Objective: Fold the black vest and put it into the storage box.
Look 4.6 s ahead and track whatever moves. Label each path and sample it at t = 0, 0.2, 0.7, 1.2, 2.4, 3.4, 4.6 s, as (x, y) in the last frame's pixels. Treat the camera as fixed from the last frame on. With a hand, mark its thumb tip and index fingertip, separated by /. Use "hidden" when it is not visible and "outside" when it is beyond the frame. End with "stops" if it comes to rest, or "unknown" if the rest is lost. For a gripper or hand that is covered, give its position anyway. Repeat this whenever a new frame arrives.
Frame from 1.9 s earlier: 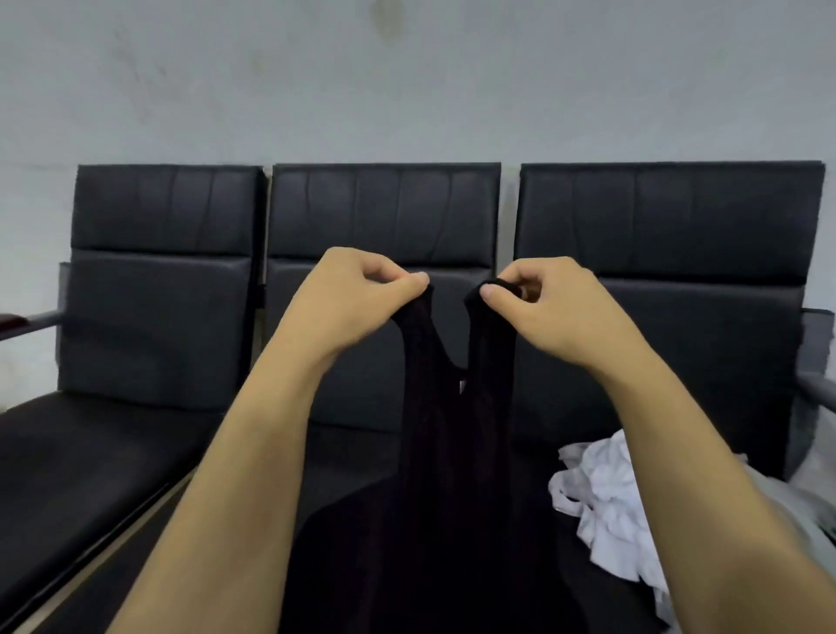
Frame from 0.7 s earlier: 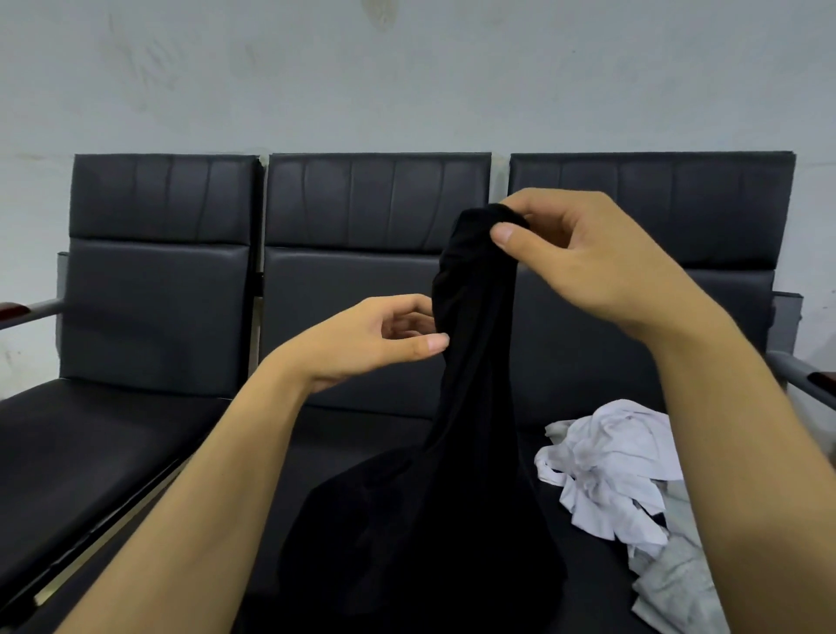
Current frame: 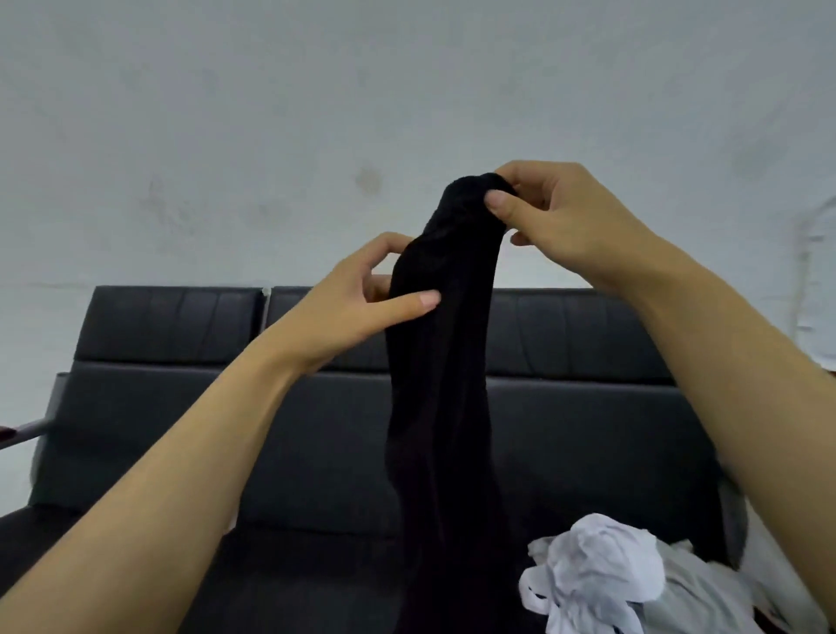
black vest: (444, 418) (474, 382) (514, 343) (475, 341) (501, 503) (444, 574) outside
left hand: (429, 300)/(428, 267) (425, 230)/(438, 210) (394, 158)/(471, 120) (380, 151)/(374, 179) (500, 494)/(509, 479) (435, 495)/(434, 480) (395, 552)/(406, 548)
right hand: (492, 196)/(475, 202) (521, 123)/(498, 133) (536, 26)/(512, 43) (537, 98)/(515, 112) (499, 270)/(495, 278) (463, 506)/(469, 533) (459, 614)/(476, 633)

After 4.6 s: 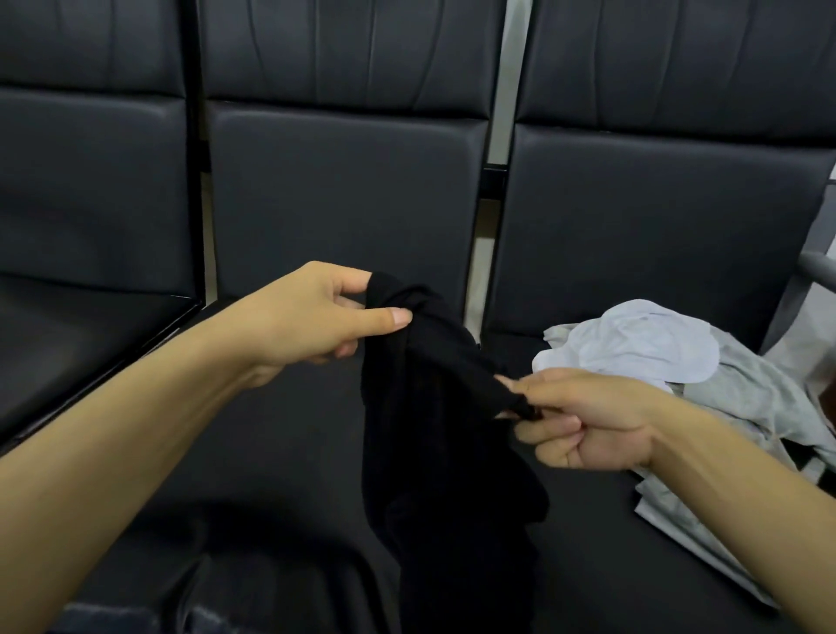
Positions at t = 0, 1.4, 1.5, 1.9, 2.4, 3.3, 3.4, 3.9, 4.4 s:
black vest: (438, 405) (434, 412) (436, 413) (444, 421) (430, 389) (391, 235) (390, 233) (531, 315) (505, 315)
left hand: (408, 313)/(423, 310) (380, 337)/(382, 335) (378, 344)/(377, 325) (444, 354)/(446, 343) (403, 289)/(400, 318) outside outside (453, 258)/(427, 217) (392, 259)/(438, 248)
right hand: (491, 386)/(513, 406) (496, 336)/(523, 366) (495, 333)/(521, 370) (468, 374)/(459, 380) (474, 362)/(470, 384) (498, 75)/(526, 134) (499, 79)/(513, 131) (544, 170)/(566, 184) (559, 158)/(599, 195)

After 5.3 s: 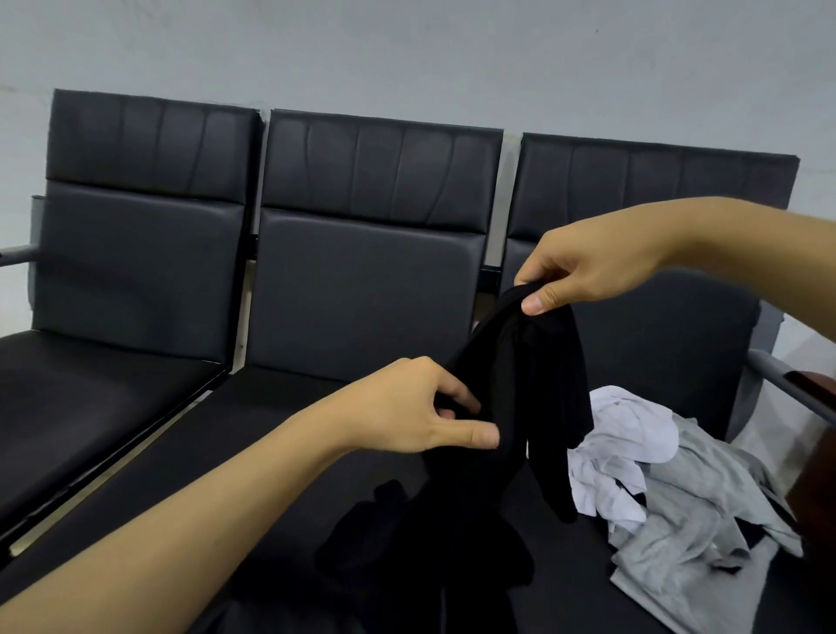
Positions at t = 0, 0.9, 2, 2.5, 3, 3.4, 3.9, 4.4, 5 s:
black vest: (496, 412) (496, 427) (463, 363) (441, 285) (423, 275) (397, 290) (397, 321) (368, 317) (406, 350)
left hand: (504, 436)/(481, 412) (491, 397)/(469, 420) (412, 222)/(422, 227) (452, 60)/(473, 64) (408, 10)/(432, 12) outside (389, 28)/(409, 21) (354, 80)/(374, 69) (335, 94)/(360, 79)
right hand: (515, 308)/(543, 320) (530, 316)/(553, 329) (542, 325)/(520, 326) (533, 297)/(522, 281) (576, 327)/(588, 318) (529, 328)/(497, 350) (478, 244)/(468, 308) (456, 243)/(457, 273) (494, 239)/(487, 235)

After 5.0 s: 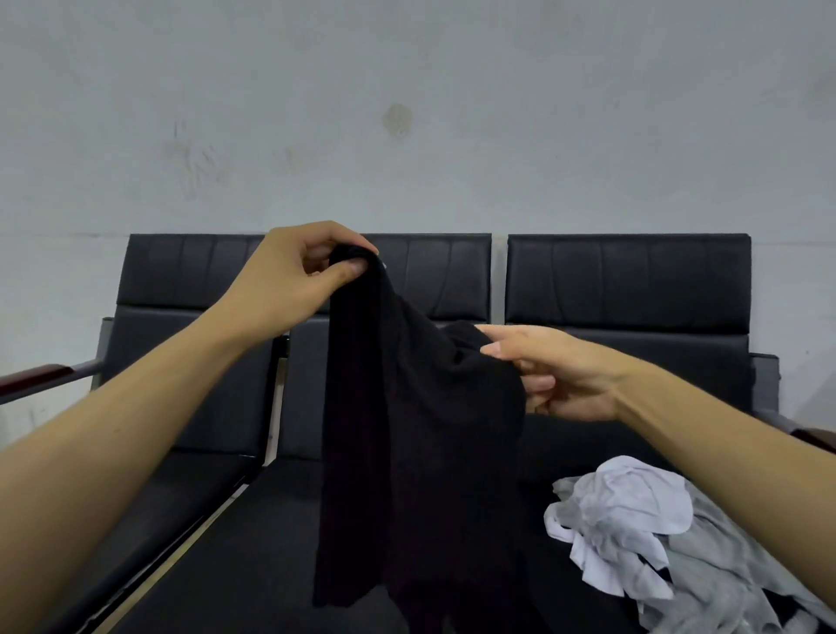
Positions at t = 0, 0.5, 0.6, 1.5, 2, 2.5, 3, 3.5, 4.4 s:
black vest: (418, 444) (371, 437) (373, 435) (390, 448) (383, 409) outside (371, 619) (350, 455) (371, 585)
left hand: (357, 265)/(373, 255) (328, 281)/(345, 269) (307, 285)/(322, 276) (291, 319)/(323, 312) (291, 369)/(305, 360) (291, 540)/(303, 529) (305, 512)/(318, 495) (271, 365)/(285, 355) (311, 521)/(317, 516)
right hand: (476, 355)/(472, 349) (450, 336)/(454, 333) (454, 329)/(444, 313) (447, 304)/(445, 308) (440, 358)/(440, 367) (438, 531)/(445, 540) (417, 505)/(423, 511) (430, 382)/(433, 391) (429, 493)/(431, 492)

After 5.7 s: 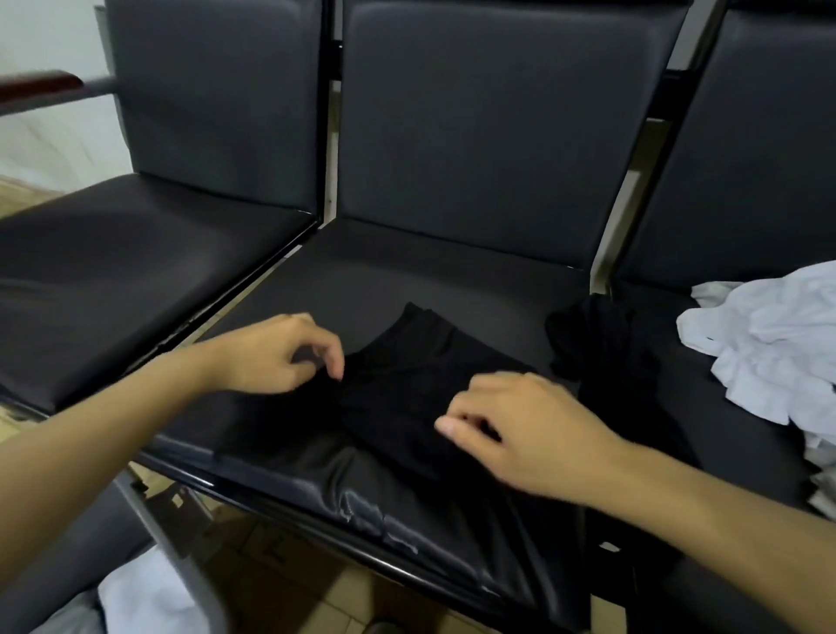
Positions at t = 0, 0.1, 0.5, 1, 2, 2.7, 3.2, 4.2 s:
black vest: (415, 396) (415, 395) (421, 402) (446, 362) (426, 411) (218, 477) outside outside
left hand: (309, 367)/(337, 378) (346, 329)/(360, 337) (432, 318)/(425, 312) (389, 277)/(384, 272) (415, 358)/(435, 337) (165, 443)/(189, 407) outside (113, 496)/(180, 472)
right hand: (439, 422)/(452, 425) (475, 374)/(488, 366) (492, 370)/(516, 365) (502, 354)/(518, 338) (462, 414)/(460, 359) (344, 448)/(352, 408) outside (213, 571)/(218, 543)

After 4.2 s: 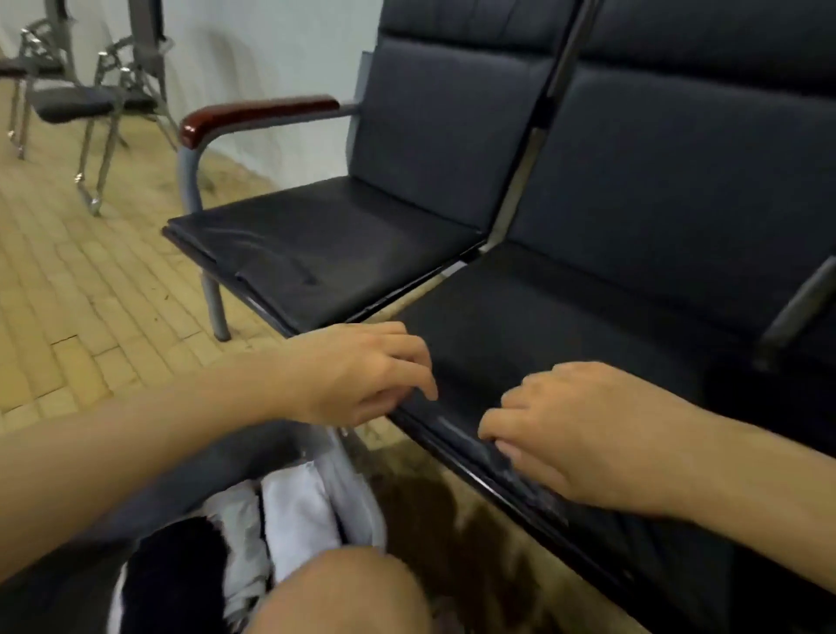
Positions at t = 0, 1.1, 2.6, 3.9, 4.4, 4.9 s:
black vest: (771, 399) outside outside outside outside outside
left hand: (404, 392)/(434, 393) outside/(795, 528) outside/(808, 182) outside outside outside/(830, 274)
right hand: (486, 456)/(475, 444) outside outside outside outside outside

